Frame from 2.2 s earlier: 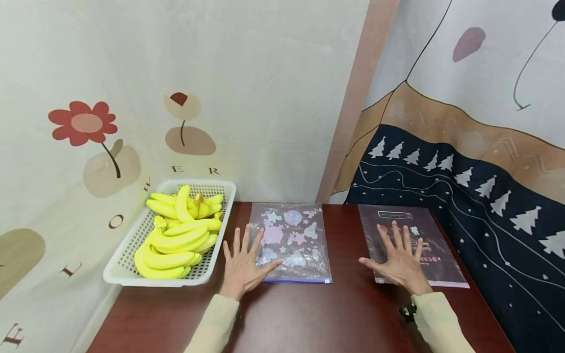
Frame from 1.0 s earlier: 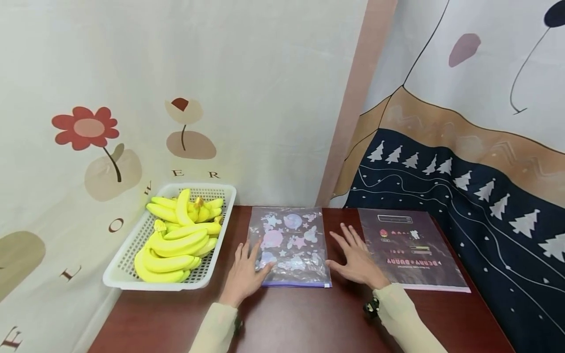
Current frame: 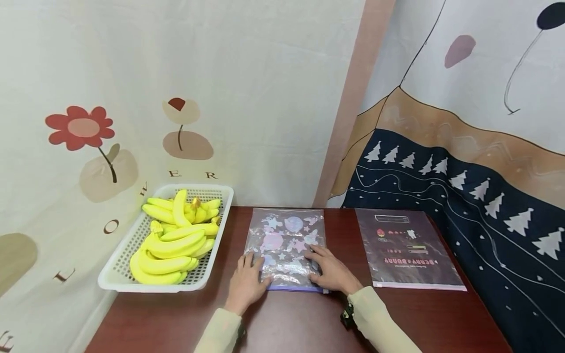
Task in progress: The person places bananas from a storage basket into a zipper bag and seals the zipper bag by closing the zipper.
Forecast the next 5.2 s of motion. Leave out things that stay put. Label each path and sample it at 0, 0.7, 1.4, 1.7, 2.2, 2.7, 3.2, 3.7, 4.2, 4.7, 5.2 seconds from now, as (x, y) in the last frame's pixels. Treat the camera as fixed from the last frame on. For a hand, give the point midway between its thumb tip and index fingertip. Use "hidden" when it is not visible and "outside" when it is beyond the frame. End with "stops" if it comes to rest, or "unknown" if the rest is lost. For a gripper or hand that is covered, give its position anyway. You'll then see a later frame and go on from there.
clear patterned zipper bag with purple zip: (286, 248) (289, 253) (292, 258) (291, 258) (289, 260) (293, 265) (293, 267) (292, 267) (294, 268) (301, 270) (301, 271)
left hand: (258, 270) (257, 269) (255, 269) (257, 269) (266, 276) (264, 275) (262, 274) (266, 279) (267, 275) (268, 271) (248, 268)
right hand: (298, 265) (298, 276) (296, 286) (302, 272) (302, 264) (304, 276) (306, 282) (308, 270) (310, 278) (309, 287) (309, 287)

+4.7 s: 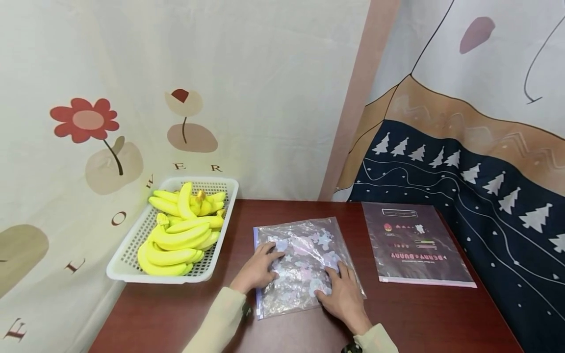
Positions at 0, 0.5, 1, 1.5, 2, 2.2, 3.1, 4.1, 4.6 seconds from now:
clear patterned zipper bag with purple zip: (305, 265) (305, 266) (305, 267) (313, 266) (320, 263) (323, 262) (312, 248) (295, 247) (294, 252)
left hand: (273, 265) (253, 261) (252, 270) (261, 264) (275, 258) (278, 255) (273, 234) (236, 231) (249, 226)
right hand: (314, 281) (314, 281) (316, 282) (304, 277) (278, 264) (277, 263) (300, 245) (328, 236) (316, 234)

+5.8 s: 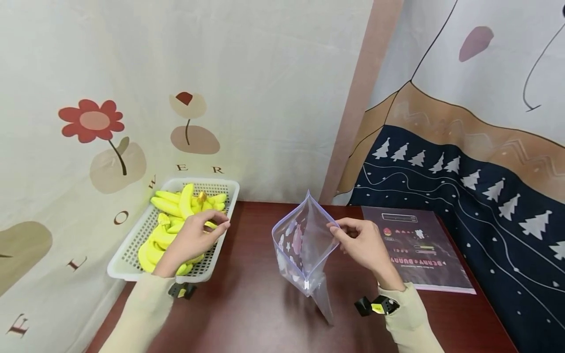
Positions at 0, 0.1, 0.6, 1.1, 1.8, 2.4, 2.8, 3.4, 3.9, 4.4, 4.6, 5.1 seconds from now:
bunch of two yellow bananas: (169, 239) (169, 239) (169, 239) (197, 236) (200, 233) (199, 221) (216, 210) (224, 198) (227, 198) (238, 200) (247, 202) (265, 210)
left hand: (220, 224) (213, 224) (187, 235) (176, 242) (179, 241) (185, 225) (195, 210) (212, 202) (223, 196) (237, 196) (245, 198) (258, 207)
right hand: (322, 230) (322, 230) (321, 232) (322, 233) (326, 232) (323, 231) (324, 229) (319, 229) (317, 229) (312, 229) stops

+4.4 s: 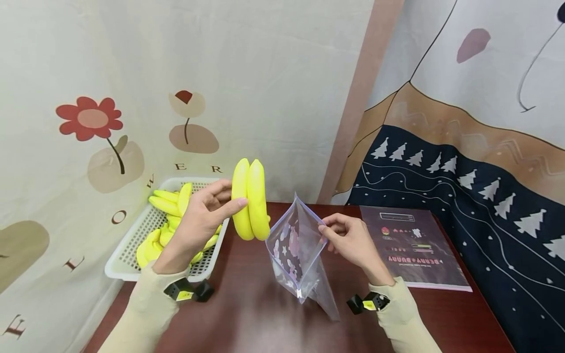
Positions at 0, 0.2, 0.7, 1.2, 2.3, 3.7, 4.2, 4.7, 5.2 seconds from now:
bunch of two yellow bananas: (250, 199) (257, 202) (270, 211) (285, 235) (290, 242) (308, 269) (304, 264) (294, 261) (294, 261)
left hand: (239, 196) (246, 197) (259, 206) (277, 226) (281, 237) (253, 225) (254, 225) (256, 220) (258, 221)
right hand: (312, 228) (311, 228) (310, 228) (310, 228) (314, 225) (309, 225) (316, 227) (330, 230) (323, 229)

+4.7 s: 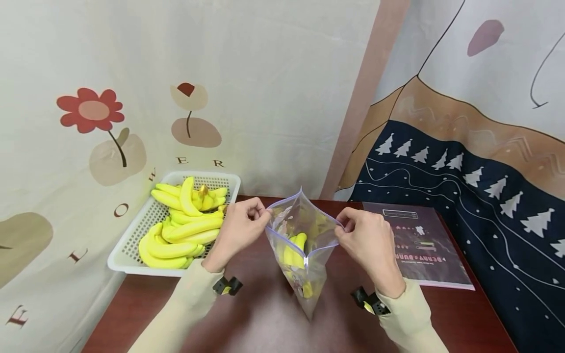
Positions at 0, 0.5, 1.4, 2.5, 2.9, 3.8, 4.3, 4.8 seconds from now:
single yellow banana: (186, 196) (186, 196) (186, 196) (189, 192) (188, 195) (190, 188) (197, 185) (213, 184)
left hand: (259, 216) (261, 217) (209, 183) (181, 184) (177, 189) (179, 181) (184, 177) (201, 176)

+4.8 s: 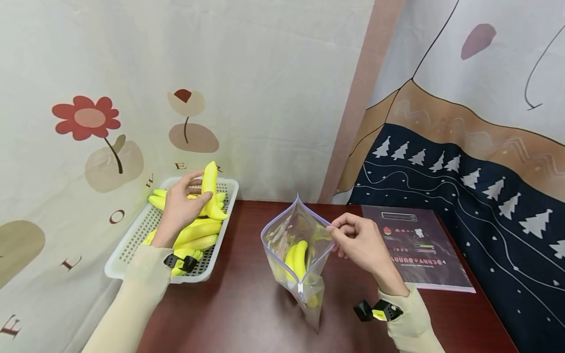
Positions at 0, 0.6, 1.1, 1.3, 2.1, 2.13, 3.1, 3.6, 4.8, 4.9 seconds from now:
single yellow banana: (209, 189) (233, 195) (258, 204) (267, 212) (287, 242) (287, 243) (288, 252) stops
left hand: (197, 181) (222, 185) (249, 194) (260, 202) (282, 237) (282, 238) (263, 228) (248, 232) (241, 217) (233, 213)

